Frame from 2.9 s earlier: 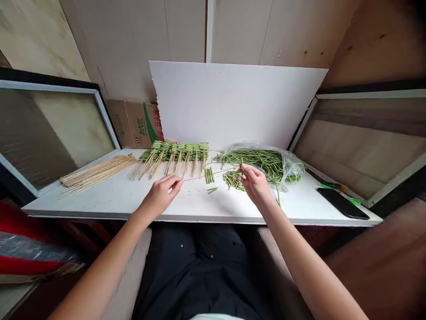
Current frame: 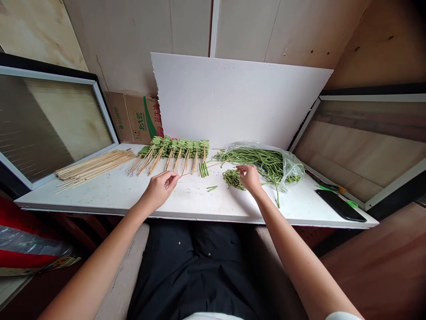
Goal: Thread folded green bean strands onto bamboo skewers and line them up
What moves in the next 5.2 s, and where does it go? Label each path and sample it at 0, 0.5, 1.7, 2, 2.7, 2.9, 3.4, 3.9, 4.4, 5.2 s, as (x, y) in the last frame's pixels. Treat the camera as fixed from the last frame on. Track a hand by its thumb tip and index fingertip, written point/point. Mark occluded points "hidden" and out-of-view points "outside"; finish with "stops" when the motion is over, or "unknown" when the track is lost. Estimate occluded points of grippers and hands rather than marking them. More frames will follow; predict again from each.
bamboo skewer with green bean pieces: (202, 169) (201, 170) (203, 170) (203, 170) (202, 172) (203, 172) (203, 173) (203, 173) (209, 175) (204, 172)
short green bean piece: (212, 189) (213, 187) (237, 162) (238, 162) (235, 163) (236, 163) (235, 164) (234, 165) (220, 174) hidden
right hand: (241, 170)/(235, 167) (215, 186)/(211, 187) (234, 163)/(231, 163) (236, 161)/(232, 162) (234, 163)/(231, 164) (234, 164)/(231, 164) (234, 164)/(231, 166) (231, 167)/(229, 167) (216, 175)/(216, 177) (250, 173)/(245, 173)

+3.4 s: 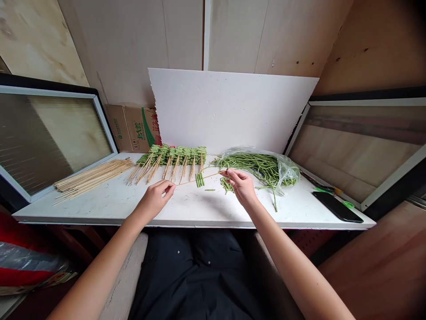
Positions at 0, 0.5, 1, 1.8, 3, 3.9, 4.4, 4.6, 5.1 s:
short green bean piece: (227, 171) (226, 171) (212, 181) hidden hidden hidden hidden hidden hidden
short green bean piece: (210, 189) (210, 189) (210, 189) (210, 189) (210, 189) (223, 172) (229, 170) stops
right hand: (229, 170)/(227, 171) (227, 172)/(225, 173) (212, 181)/(212, 183) (246, 177)/(241, 178) (224, 175)/(223, 176) (226, 173)/(222, 172) (231, 171)/(228, 169) stops

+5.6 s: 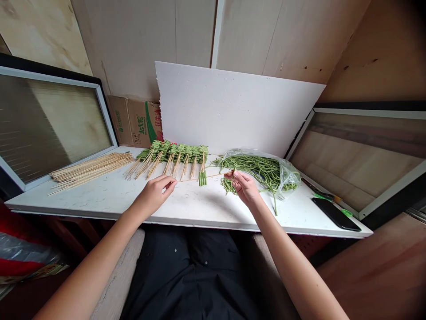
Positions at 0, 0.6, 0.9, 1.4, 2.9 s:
bamboo skewer with green bean pieces: (202, 178) (201, 177) (207, 179) (208, 181) (188, 183)
short green bean piece: (234, 171) (232, 172) (220, 178) (217, 179) hidden
left hand: (175, 183)/(177, 186) (175, 182)/(176, 185) (179, 184)/(181, 188) (181, 185)/(182, 189) (168, 189)/(167, 191)
right hand: (233, 173)/(231, 173) (233, 173)/(229, 173) (220, 179)/(217, 180) (217, 180)/(217, 183) (257, 165)/(257, 162)

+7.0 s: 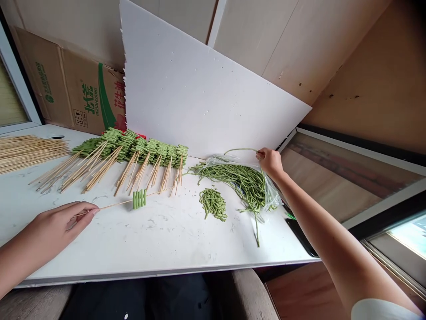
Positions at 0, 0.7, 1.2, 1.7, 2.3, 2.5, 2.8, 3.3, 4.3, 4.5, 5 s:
bamboo skewer with green bean pieces: hidden (123, 206) (107, 213) stops
long green bean: (252, 149) (249, 102) (154, 139) (157, 183) (117, 242) (88, 257) (75, 265) (74, 271) (83, 251) (83, 248) (87, 244)
right hand: (260, 154)/(257, 154) (257, 76)/(254, 81) (177, 85)/(185, 106) (224, 153)/(212, 166) (193, 214)/(188, 202) (183, 231)/(187, 212) (180, 243)/(183, 237) (189, 240)/(180, 243) (205, 208)/(202, 205) (218, 201)/(216, 197) (197, 227)/(192, 212)

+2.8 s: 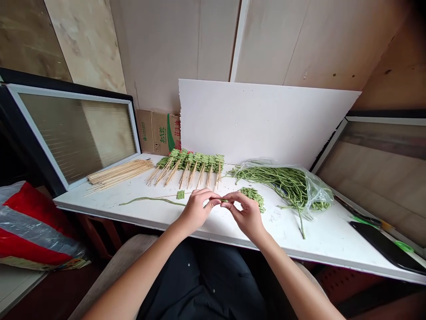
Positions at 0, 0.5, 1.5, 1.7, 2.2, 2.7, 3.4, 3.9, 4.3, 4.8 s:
left hand: (221, 199)/(222, 202) (225, 203)/(225, 204) (223, 206)/(226, 205) (223, 206)/(224, 202) (222, 207)/(222, 202) (220, 206)/(220, 204) (220, 207)/(223, 210) (220, 207)/(222, 215) (218, 204)/(222, 204) (217, 207)/(219, 197)
right hand: (224, 202)/(225, 201) (229, 202)/(223, 203) (240, 192)/(239, 192) (254, 194)/(253, 192) (235, 202)/(231, 195) (228, 205)/(227, 202) (224, 208)/(222, 209) (226, 206)/(221, 210) (224, 203)/(224, 204) (219, 210)/(217, 203)

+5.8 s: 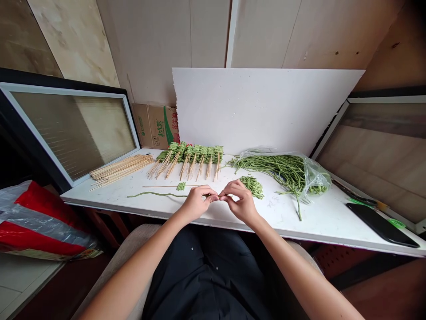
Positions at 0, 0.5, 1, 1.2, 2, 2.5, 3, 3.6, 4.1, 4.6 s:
long green bean: (175, 196) (172, 195) (170, 194) (170, 195) (177, 197) (178, 198) (178, 199) (176, 201) (180, 202) (184, 200)
left hand: (220, 196)/(220, 199) (214, 193)/(218, 195) (210, 191)/(218, 192) (210, 192)/(216, 190) (216, 195)/(216, 195) (215, 196)/(218, 199) (213, 196)/(218, 202) (212, 191)/(217, 193) (216, 196)/(218, 186) (216, 195)/(217, 195)
right hand: (220, 194)/(218, 197) (224, 193)/(223, 194) (231, 198)/(222, 192) (230, 197)/(224, 193) (219, 195)/(216, 194) (218, 195)/(219, 198) (221, 194)/(219, 199) (226, 197)/(223, 198) (218, 196)/(215, 194) (220, 195)/(216, 193)

